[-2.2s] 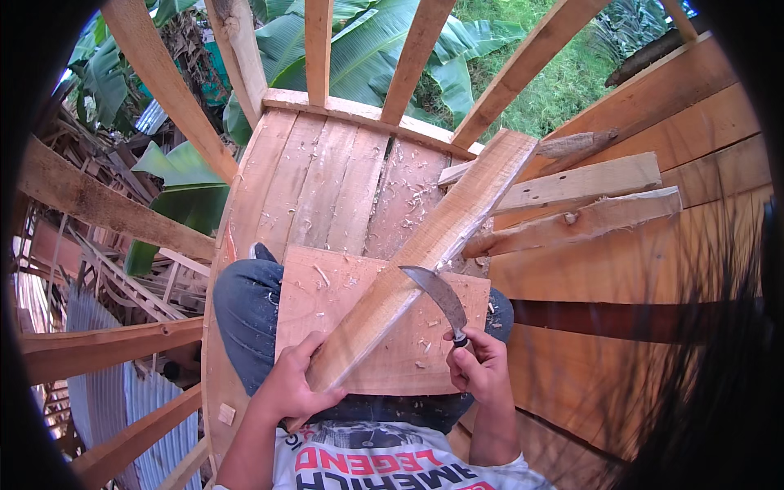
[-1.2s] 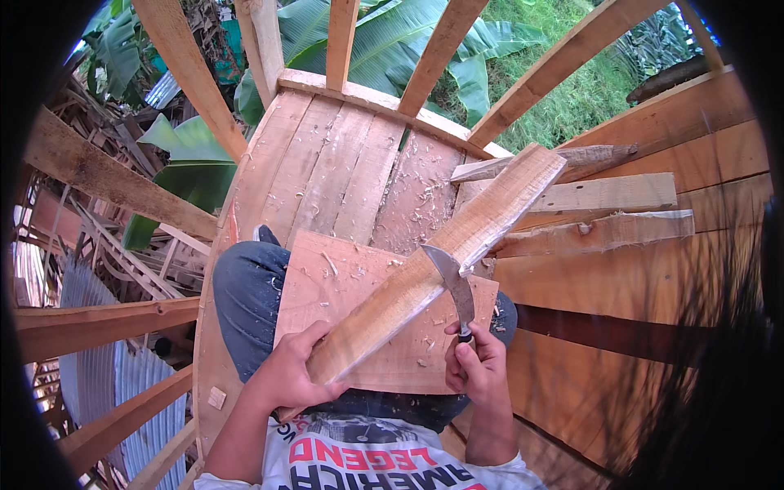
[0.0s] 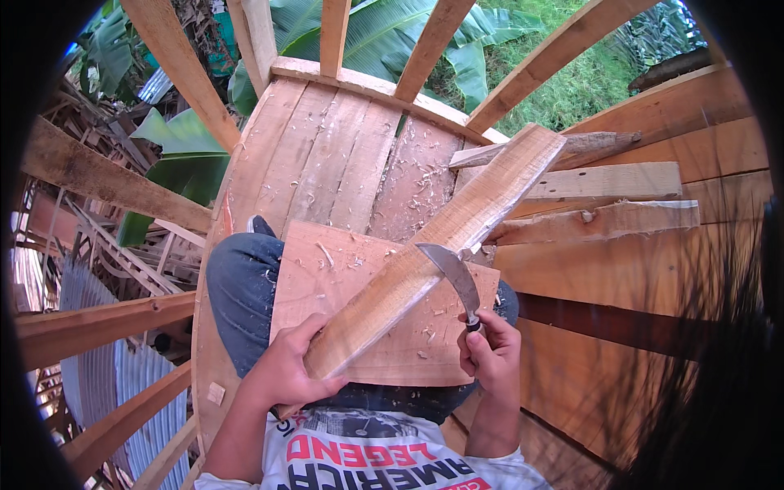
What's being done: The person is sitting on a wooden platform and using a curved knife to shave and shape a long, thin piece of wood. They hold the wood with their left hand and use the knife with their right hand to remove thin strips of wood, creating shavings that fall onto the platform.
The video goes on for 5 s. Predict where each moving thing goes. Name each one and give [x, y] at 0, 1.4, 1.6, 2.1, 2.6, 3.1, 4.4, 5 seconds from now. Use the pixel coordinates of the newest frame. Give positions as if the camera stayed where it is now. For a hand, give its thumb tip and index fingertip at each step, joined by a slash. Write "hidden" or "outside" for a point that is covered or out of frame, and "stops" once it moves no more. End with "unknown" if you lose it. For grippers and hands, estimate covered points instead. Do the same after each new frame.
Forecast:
long wooden slat: [434, 246] [436, 253] [435, 251] [437, 255] [433, 255] [434, 253] [424, 264] [409, 271]
curved knife: [462, 281] [459, 287] [459, 278] [464, 285] [459, 281] [451, 287] [497, 272] [437, 299]
left hand: [344, 381]/[337, 327] [342, 381]/[334, 328] [345, 379]/[336, 325] [343, 381]/[337, 328] [341, 380]/[336, 330] [340, 379]/[335, 326] [348, 386]/[340, 335] [337, 405]/[324, 353]
right hand: [459, 338]/[452, 324] [464, 335]/[457, 316] [461, 328]/[467, 307] [453, 346]/[447, 324] [450, 347]/[440, 324] [449, 349]/[437, 329] [463, 317]/[478, 303] [439, 354]/[429, 345]

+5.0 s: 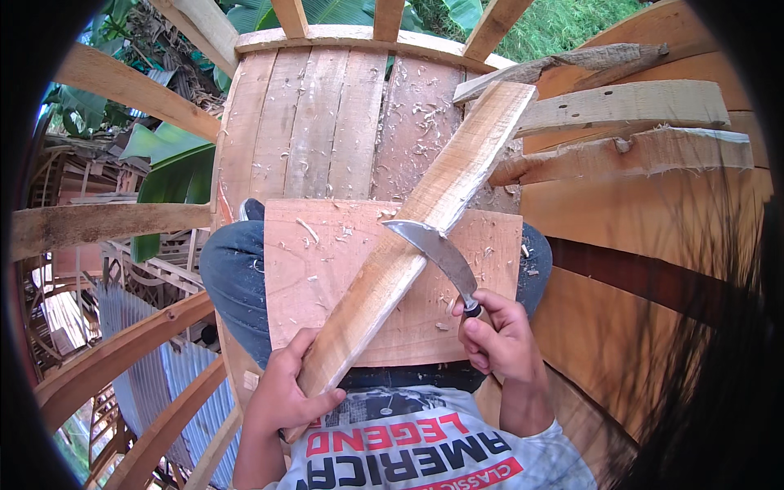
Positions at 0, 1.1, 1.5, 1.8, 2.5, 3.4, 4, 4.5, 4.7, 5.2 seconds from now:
long wooden slat: [414, 233] [385, 287] [381, 290] [385, 293] [387, 289] [393, 294] [401, 294] stops
curved knife: [451, 262] [420, 319] [410, 315] [428, 294] [418, 301] [422, 301] [502, 259] [435, 299] [428, 298] [469, 254]
left hand: [347, 396]/[332, 338] [333, 445]/[328, 401] stops
right hand: [458, 328]/[446, 318] [437, 367]/[443, 358] [429, 354]/[441, 338] [436, 353]/[444, 339] [430, 358]/[440, 341] [423, 364]/[431, 344] [496, 322]/[503, 316] [446, 342]/[458, 330] [441, 344]/[452, 333] [469, 327]/[457, 345]

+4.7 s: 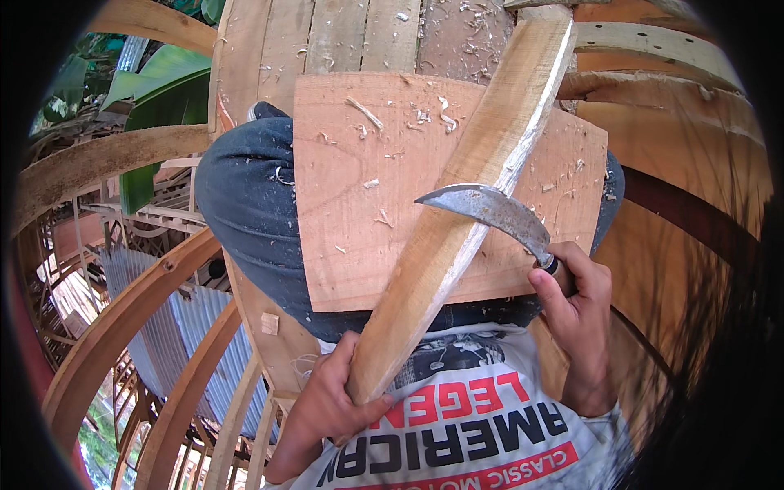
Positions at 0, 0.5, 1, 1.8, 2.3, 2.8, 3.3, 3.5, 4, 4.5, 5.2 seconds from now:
long wooden slat: [466, 206] [462, 206] [466, 206] [469, 211] [466, 205] [466, 201] [475, 206] [474, 203] [468, 198] [437, 201] [446, 206]
curved knife: [508, 216] [570, 165] [503, 218] [467, 303] [497, 229] [628, 163] [489, 263] [505, 221] [551, 186] [451, 247] [488, 182]
left hand: [396, 403]/[378, 343] [391, 405]/[379, 345] [391, 401]/[381, 347] [391, 405]/[379, 354] [395, 403]/[385, 345] [397, 409]/[392, 341] [394, 407]/[388, 350] [397, 405]/[390, 349] [397, 406]/[391, 351] [355, 395]/[380, 364] [356, 386]/[396, 366]
right hand: [526, 275]/[537, 261] [571, 256]/[548, 277] [550, 279]/[530, 307] [537, 316]/[523, 336] [557, 279]/[536, 301] [594, 228]/[573, 239] [550, 307]/[529, 327] [548, 289]/[526, 309] [576, 257]/[555, 271] [487, 296]/[505, 284] [495, 209]/[548, 210]

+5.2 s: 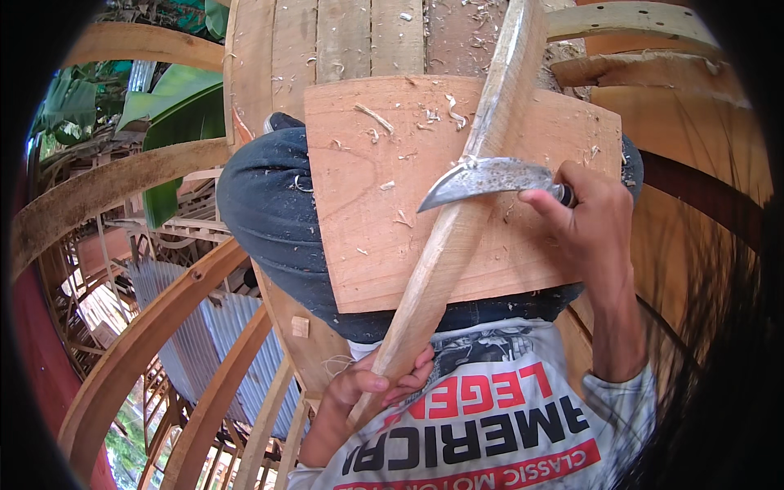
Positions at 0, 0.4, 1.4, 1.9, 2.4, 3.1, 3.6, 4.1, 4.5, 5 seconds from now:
long wooden slat: [466, 202] [487, 202] [487, 199] [482, 196] [501, 194] [514, 200] [510, 215] [499, 204] [494, 200] [491, 196]
curved knife: [505, 175] [637, 79] [505, 230] [535, 106] [508, 203] [523, 224] [660, 82] [556, 145] [527, 184] [544, 149]
left hand: [381, 383]/[422, 364] [381, 389]/[421, 369] [380, 373]/[420, 363] [384, 373]/[425, 364] [388, 378]/[430, 363] [405, 390]/[434, 365] [401, 390]/[429, 361] [410, 387]/[433, 356] [394, 383]/[427, 357] [395, 384]/[423, 358]
right hand: [514, 202]/[567, 201] [627, 121]/[641, 162] [524, 234]/[571, 232] [568, 124]/[608, 159] [514, 222]/[576, 208] [529, 234]/[590, 220] [653, 106]/[669, 152] [564, 155]/[612, 168] [545, 184]/[587, 189] [552, 166]/[589, 176]

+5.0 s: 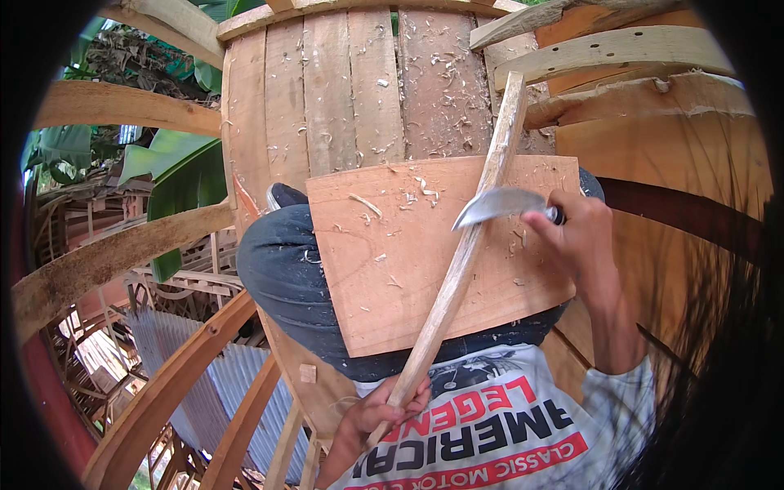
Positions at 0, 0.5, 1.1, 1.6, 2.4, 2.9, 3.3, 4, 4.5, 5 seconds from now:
long wooden slat: [468, 247] [469, 248] [474, 248] [465, 245] [452, 254] [437, 254] [425, 261] [429, 252] [428, 254] [440, 251]
curved knife: [508, 202] [514, 145] [555, 84] [532, 136] [532, 148] [472, 175] [480, 209] [506, 140] [490, 177] [473, 234]
left hand: [400, 413]/[422, 391] [407, 416]/[424, 391] [397, 409]/[421, 393] [395, 410]/[408, 392] [372, 409]/[399, 399] [367, 410]/[386, 396] [361, 415]/[372, 403] [353, 413]/[395, 398] [371, 423]/[396, 400] [377, 424]/[400, 400]
right hand: [514, 218]/[551, 217] [521, 171]/[557, 172] [557, 127]/[579, 152] [565, 153]/[574, 179] [544, 165]/[570, 181] [500, 194]/[536, 201] [498, 230]/[535, 228] [518, 161]/[554, 173] [498, 209]/[538, 211] [485, 252]/[528, 241]

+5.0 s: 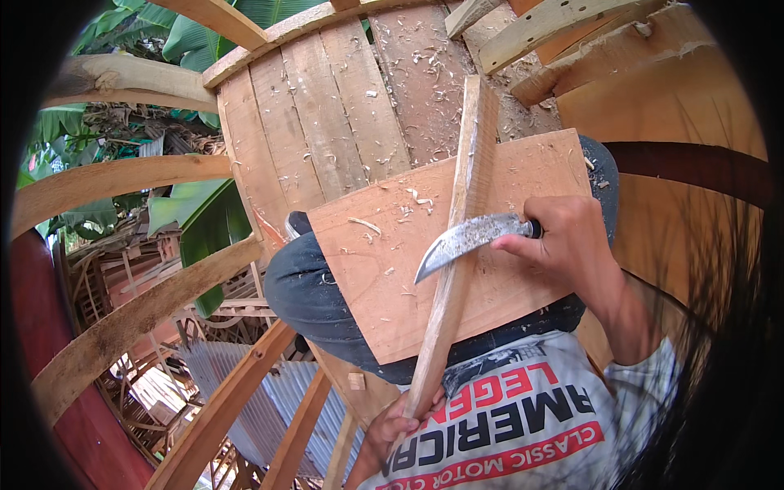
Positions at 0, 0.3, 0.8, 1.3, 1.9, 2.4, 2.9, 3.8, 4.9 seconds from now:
long wooden slat: [459, 247] [457, 245] [461, 253] [475, 264] [472, 265] [469, 262] [479, 272] [486, 266] [492, 283]
curved knife: [480, 230] [481, 206] [487, 150] [512, 248] [573, 170] [550, 193] [551, 190] [534, 232] [612, 87]
left hand: [415, 423]/[439, 397] [418, 421]/[442, 395] [415, 422]/[436, 393] [428, 419]/[420, 381] [418, 416]/[397, 383] [435, 415]/[406, 393] [440, 415]/[409, 397] [438, 413]/[418, 391] [441, 420]/[419, 395]
right hand: [492, 247]/[538, 226] [493, 222]/[545, 202] [506, 165]/[547, 159] [529, 267]/[571, 252] [584, 200]/[612, 214] [563, 210]/[599, 212] [560, 218]/[598, 212] [543, 248]/[590, 231] [608, 118]/[632, 158]

